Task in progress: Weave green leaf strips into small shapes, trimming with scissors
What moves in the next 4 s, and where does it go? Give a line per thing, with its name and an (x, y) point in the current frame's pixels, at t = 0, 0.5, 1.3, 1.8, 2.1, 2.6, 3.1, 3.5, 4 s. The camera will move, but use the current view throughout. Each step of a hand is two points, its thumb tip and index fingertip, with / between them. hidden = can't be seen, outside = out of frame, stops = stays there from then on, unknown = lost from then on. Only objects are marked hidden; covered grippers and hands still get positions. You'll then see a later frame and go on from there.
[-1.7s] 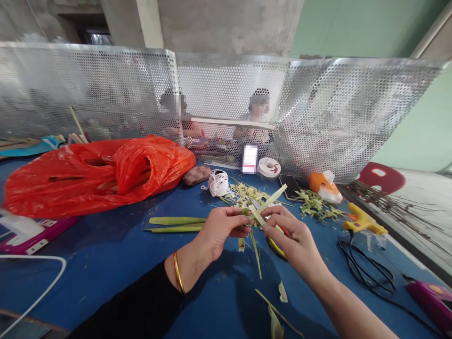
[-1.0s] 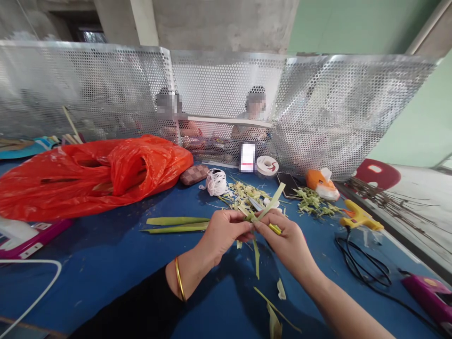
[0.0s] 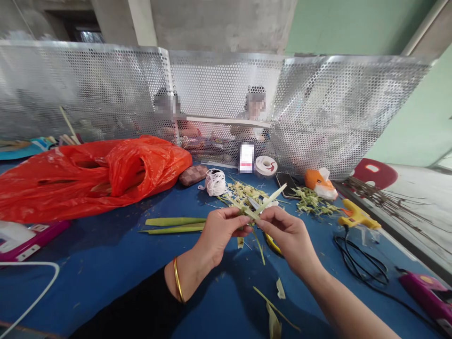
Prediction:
partly woven green leaf strips: (254, 216) (253, 214) (253, 217) (256, 218) (256, 219) (258, 222) (260, 226) (262, 223) (258, 218)
left hand: (254, 218)/(253, 216) (252, 216)/(252, 214) (262, 223)/(260, 222) (260, 222)/(260, 220) (262, 224)/(262, 223) (266, 230)/(263, 230) (259, 223)/(263, 230) (262, 224)/(267, 231) (257, 218)/(263, 225)
right hand: (258, 219)/(260, 225) (262, 213)/(260, 213) (255, 220)/(262, 218) (258, 218)/(258, 218) (258, 220)/(260, 221) (259, 218)/(258, 219) (264, 213)/(271, 226) (265, 210)/(270, 222) (270, 205)/(270, 210)

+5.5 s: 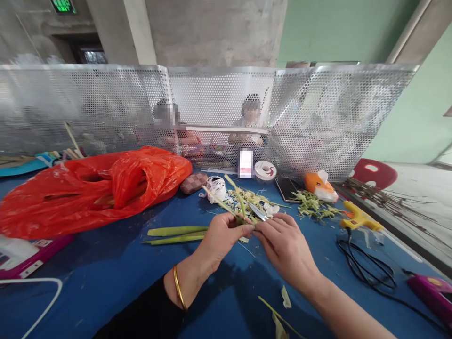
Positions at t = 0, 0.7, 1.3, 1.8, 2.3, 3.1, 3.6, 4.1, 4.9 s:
partly woven green leaf strips: (244, 220) (252, 226) (257, 235) (261, 242) (260, 230) (252, 221) (251, 221) (260, 238) (266, 256)
left hand: (258, 227)/(254, 223) (260, 237)/(259, 236) (266, 239)/(269, 252) (271, 245)/(273, 255) (263, 232)/(267, 241) (258, 224)/(263, 221) (255, 222)/(258, 222) (265, 245)/(270, 257) (277, 252)/(283, 282)
right hand: (256, 229)/(256, 238) (258, 224)/(258, 231) (257, 228)/(264, 239) (260, 224)/(266, 234) (267, 215)/(266, 221) (244, 238)/(251, 253) (242, 242)/(255, 259) (265, 223)/(261, 222) (259, 227)/(265, 237)

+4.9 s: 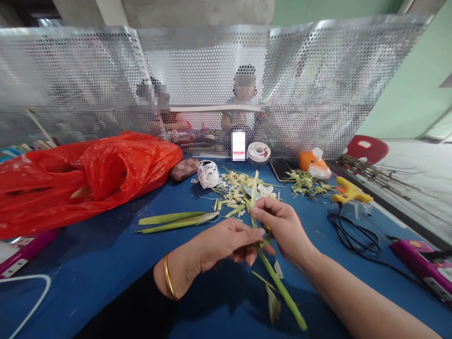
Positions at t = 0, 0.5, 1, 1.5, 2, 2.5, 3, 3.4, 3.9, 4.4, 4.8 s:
partly woven green leaf strips: (257, 236) (256, 239) (253, 234) (251, 231) (250, 230) (238, 209) (247, 212) (248, 211) (248, 210) (248, 212) (251, 213)
left hand: (268, 233)/(273, 259) (271, 252)/(274, 267) (270, 246)/(271, 265) (262, 234)/(255, 251) (267, 246)/(261, 259) (242, 199)/(243, 213) (252, 209)/(254, 225) (257, 216)/(252, 230) (250, 209)/(253, 226) (255, 213)/(250, 228) (257, 215)/(253, 229)
right hand: (250, 209)/(256, 218) (249, 209)/(255, 217) (243, 211)/(249, 220) (245, 213)/(255, 224) (244, 217)/(252, 229) (258, 195)/(257, 207) (250, 203)/(256, 218) (252, 204)/(258, 215) (251, 205)/(253, 212) (252, 203)/(255, 210) (253, 200)/(254, 209)

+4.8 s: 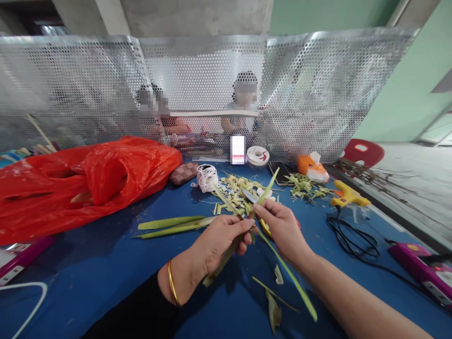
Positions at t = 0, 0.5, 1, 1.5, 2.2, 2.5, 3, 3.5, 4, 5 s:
partly woven green leaf strips: (251, 218) (239, 206) (242, 211) (237, 209) (239, 212) (238, 214) (237, 215) (236, 215) (246, 217) (239, 189)
left hand: (257, 220)/(253, 233) (245, 209)/(247, 208) (249, 215)/(249, 210) (246, 213)/(246, 212) (248, 214)/(243, 222) (244, 212)/(240, 218) (242, 210)/(240, 213) (238, 211)/(238, 209) (249, 219)/(256, 227) (247, 197)/(247, 199)
right hand: (253, 204)/(254, 213) (240, 222)/(241, 233) (238, 229)/(248, 246) (235, 230)/(245, 247) (245, 218)/(248, 223) (247, 223)/(253, 233) (245, 226)/(252, 238) (243, 228)/(250, 241) (248, 209)/(246, 212) (239, 179)/(236, 182)

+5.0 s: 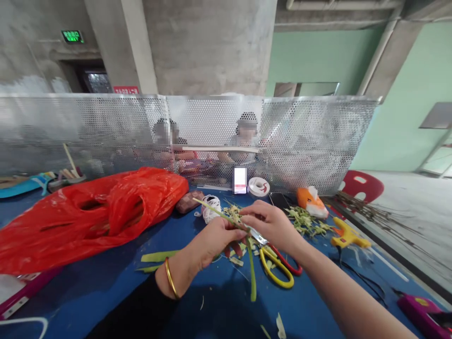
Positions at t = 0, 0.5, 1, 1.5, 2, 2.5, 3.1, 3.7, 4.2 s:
partly woven green leaf strips: (243, 227) (240, 224) (243, 226) (229, 211) (226, 209) (231, 216) (233, 220) (236, 221) (236, 224)
left hand: (250, 236)/(250, 237) (250, 229)/(249, 239) (252, 234)/(249, 243) (234, 212)/(234, 213) (230, 210)/(230, 210) (234, 213)/(233, 221) (236, 221)/(235, 225) (242, 223)/(239, 233) (242, 232)/(238, 242)
right hand: (243, 218)/(240, 220) (235, 209)/(240, 214) (238, 208)/(241, 213) (233, 216)/(239, 225) (236, 212)/(239, 222) (236, 214)/(237, 220) (239, 215)/(241, 222) (235, 213)/(238, 218) (235, 215)/(238, 221)

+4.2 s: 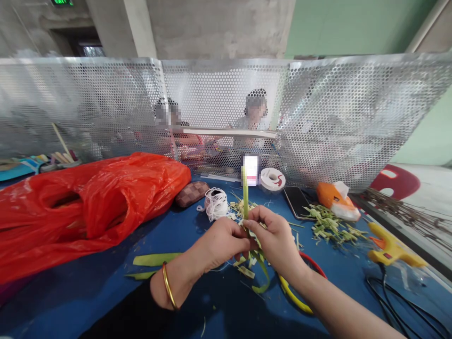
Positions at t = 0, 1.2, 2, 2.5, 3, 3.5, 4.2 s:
partly woven green leaf strips: (248, 232) (240, 212) (242, 208) (245, 211) (244, 209) (244, 217) (246, 216)
left hand: (256, 244)/(251, 258) (247, 216)/(249, 214) (242, 214)/(246, 208) (246, 213)/(245, 208) (240, 204)/(241, 206) (249, 218)/(247, 224) (249, 215)/(252, 216)
right hand: (247, 221)/(252, 229) (237, 225)/(240, 239) (243, 213)/(248, 222) (248, 217)/(252, 229) (258, 202)/(252, 213) (246, 216)/(241, 221) (253, 213)/(249, 216)

